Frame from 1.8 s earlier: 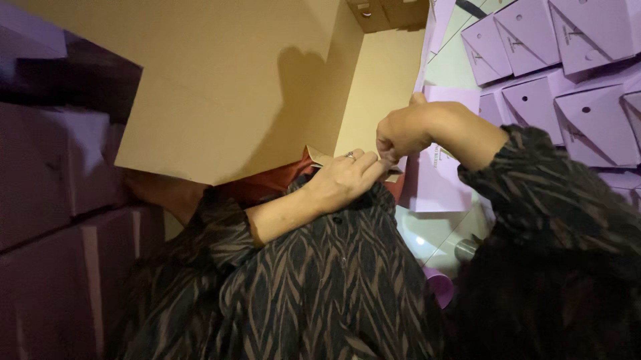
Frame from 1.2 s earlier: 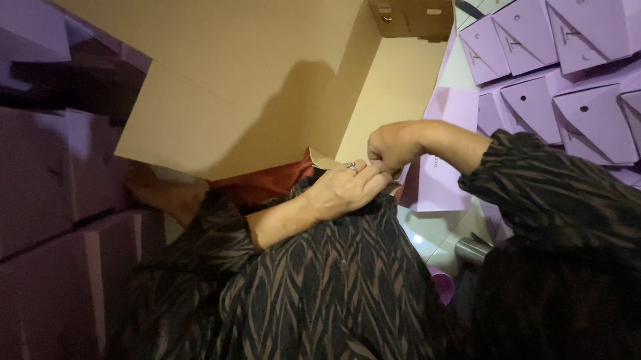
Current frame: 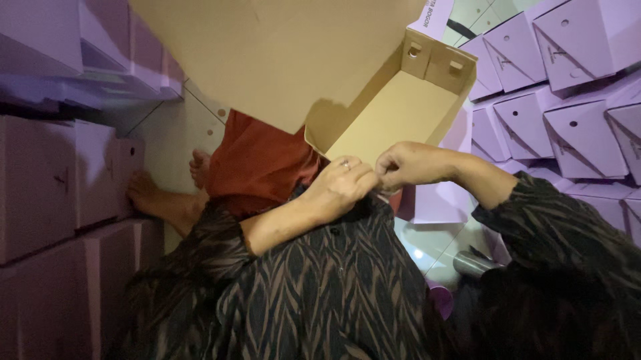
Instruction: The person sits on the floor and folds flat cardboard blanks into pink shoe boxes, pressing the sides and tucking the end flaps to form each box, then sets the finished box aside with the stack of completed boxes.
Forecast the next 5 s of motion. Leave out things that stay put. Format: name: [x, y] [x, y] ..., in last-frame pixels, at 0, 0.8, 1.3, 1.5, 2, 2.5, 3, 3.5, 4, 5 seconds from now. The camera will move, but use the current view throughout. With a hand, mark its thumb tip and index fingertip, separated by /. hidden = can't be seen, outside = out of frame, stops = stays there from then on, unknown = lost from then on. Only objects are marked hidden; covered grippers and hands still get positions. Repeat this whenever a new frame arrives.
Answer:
pink cardboard shoe box: [366, 100] [386, 99] [390, 100] [380, 92] [379, 91] [406, 130] [426, 127] [425, 124] [424, 126] [417, 110]
left hand: [367, 188]/[371, 183] [357, 196]/[361, 188] [354, 191]/[354, 188] [355, 192]/[356, 187] [366, 188]/[372, 179] [355, 144]/[349, 90] [357, 158]/[369, 129] [363, 166]/[376, 128] [363, 146]/[363, 124] [360, 156]/[350, 119]
right hand: [384, 186]/[386, 186] [375, 185]/[376, 189] [371, 186]/[372, 184] [368, 204]/[376, 195] [378, 198]/[382, 195] [415, 210]/[418, 205] [382, 204]/[379, 180] [373, 164]/[372, 150] [356, 149]/[365, 122] [371, 147]/[373, 151]

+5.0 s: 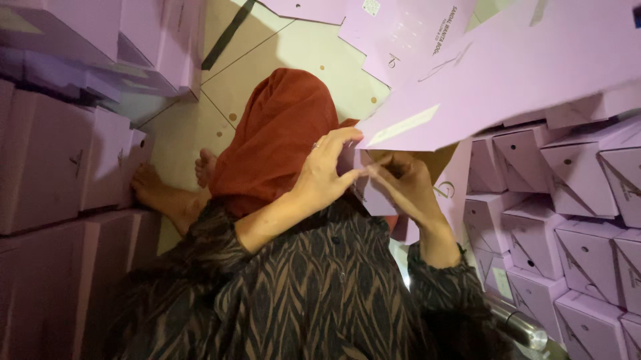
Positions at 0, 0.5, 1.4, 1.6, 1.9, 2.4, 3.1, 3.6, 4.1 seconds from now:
pink cardboard shoe box: [421, 135] [388, 114] [391, 120] [389, 119] [377, 112] [395, 112] [397, 112] [386, 127] [397, 144]
left hand: [363, 173]/[357, 137] [345, 170]/[325, 167] [346, 168]/[342, 167] [338, 163]/[327, 160] [326, 138]/[325, 127] [357, 164]/[338, 95] [358, 145]/[347, 92] [329, 111]/[328, 98] [364, 134]/[376, 105]
right hand: [374, 166]/[375, 170] [352, 159]/[352, 165] [362, 160]/[365, 161] [363, 160]/[365, 163] [347, 170]/[351, 158] [339, 174]/[353, 125] [356, 164]/[349, 154] [346, 199]/[343, 183] [351, 201]/[350, 188]

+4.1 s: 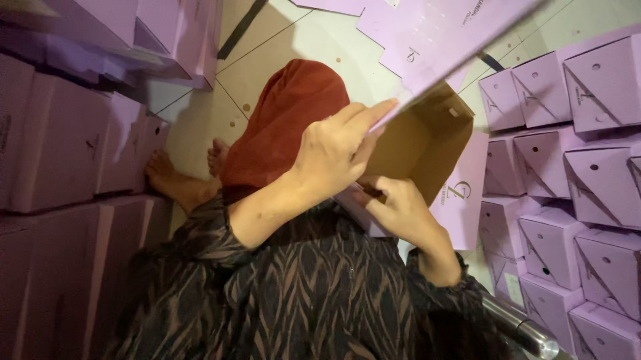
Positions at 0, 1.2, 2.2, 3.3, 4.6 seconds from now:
pink cardboard shoe box: [411, 140] [426, 138] [413, 129] [417, 149] [422, 155]
left hand: [377, 129]/[390, 99] [354, 149]/[335, 99] [343, 126]/[320, 137] [338, 134]/[324, 147] [340, 133]/[331, 139]
right hand: [362, 196]/[361, 184] [356, 121]/[355, 117] [350, 127]/[348, 124] [353, 131]/[351, 133] [365, 129]/[361, 127]

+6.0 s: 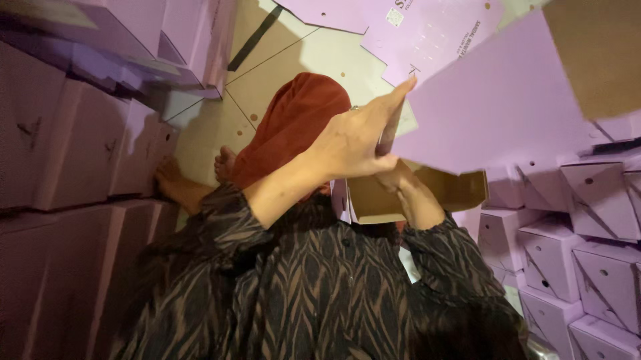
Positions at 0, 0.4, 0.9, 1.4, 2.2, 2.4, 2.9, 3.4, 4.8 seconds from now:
pink cardboard shoe box: [431, 160] [424, 150] [424, 152] [423, 157] [426, 155] [420, 153] [421, 153] [419, 153] [398, 146]
left hand: [393, 157]/[411, 75] [392, 145]/[399, 80] [394, 146]/[400, 80] [368, 151]/[389, 98] [358, 134]/[363, 114] [356, 135]/[361, 117] [360, 141]/[358, 123] [359, 138]/[354, 124] [329, 123]/[330, 74]
right hand: [356, 142]/[351, 138] [355, 144]/[348, 145] [352, 143]/[349, 141] [357, 144]/[353, 142] [349, 147]/[347, 139] [349, 151]/[347, 140] [356, 153]/[351, 143] [355, 156]/[348, 139] [444, 215]/[445, 186]

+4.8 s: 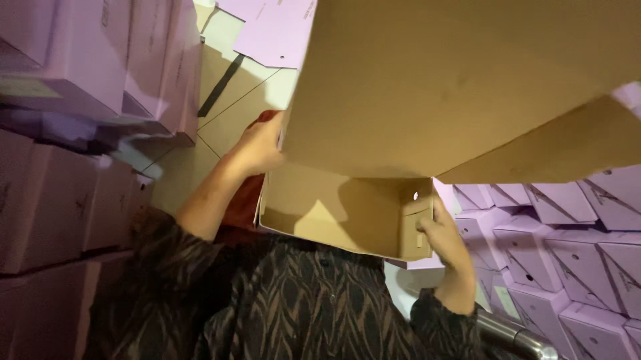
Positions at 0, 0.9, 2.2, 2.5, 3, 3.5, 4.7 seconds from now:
pink cardboard shoe box: [366, 165] [370, 166] [405, 171] [404, 172] [401, 176] [401, 175] [369, 160]
left hand: [297, 152]/[292, 109] [287, 151]/[294, 132] [322, 217]/[350, 89] [342, 210]/[380, 133] [331, 217]/[365, 157] [338, 208]/[366, 153] [333, 92]/outside
right hand: [422, 223]/[418, 196] [501, 196]/[485, 185] [475, 206]/[624, 180] [484, 229]/[605, 181] [471, 241]/[488, 202] [463, 209]/[474, 196] [601, 121]/[565, 75]

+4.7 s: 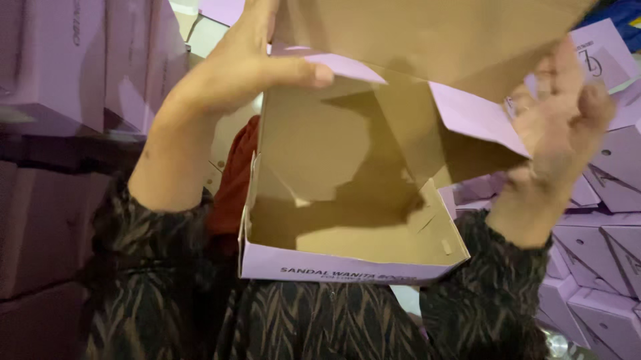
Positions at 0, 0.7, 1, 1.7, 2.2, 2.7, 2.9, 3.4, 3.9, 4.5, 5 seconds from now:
pink cardboard shoe box: [361, 155] [338, 168] [341, 173] [343, 168] [342, 162] [344, 160] [341, 157] [342, 168] [340, 177] [342, 180] [349, 208]
left hand: [317, 90]/outside [279, 86]/[253, 33] [281, 84]/[283, 83] [278, 86]/[269, 59] [287, 89]/[278, 76] [281, 97]/[282, 70] [275, 95]/[273, 60] [280, 101]/[271, 101] [282, 122]/[280, 109] [291, 109]/[290, 97] [339, 153]/[336, 156]
right hand: [591, 99]/[554, 55] [449, 108]/[425, 97] [445, 97]/[420, 82] [467, 99]/[439, 98] [441, 107]/[437, 96] [404, 116]/[420, 97] [400, 116]/[417, 99] [397, 124]/[399, 120] [391, 142]/[392, 125] [393, 136]/[399, 132] [458, 192]/[465, 182]

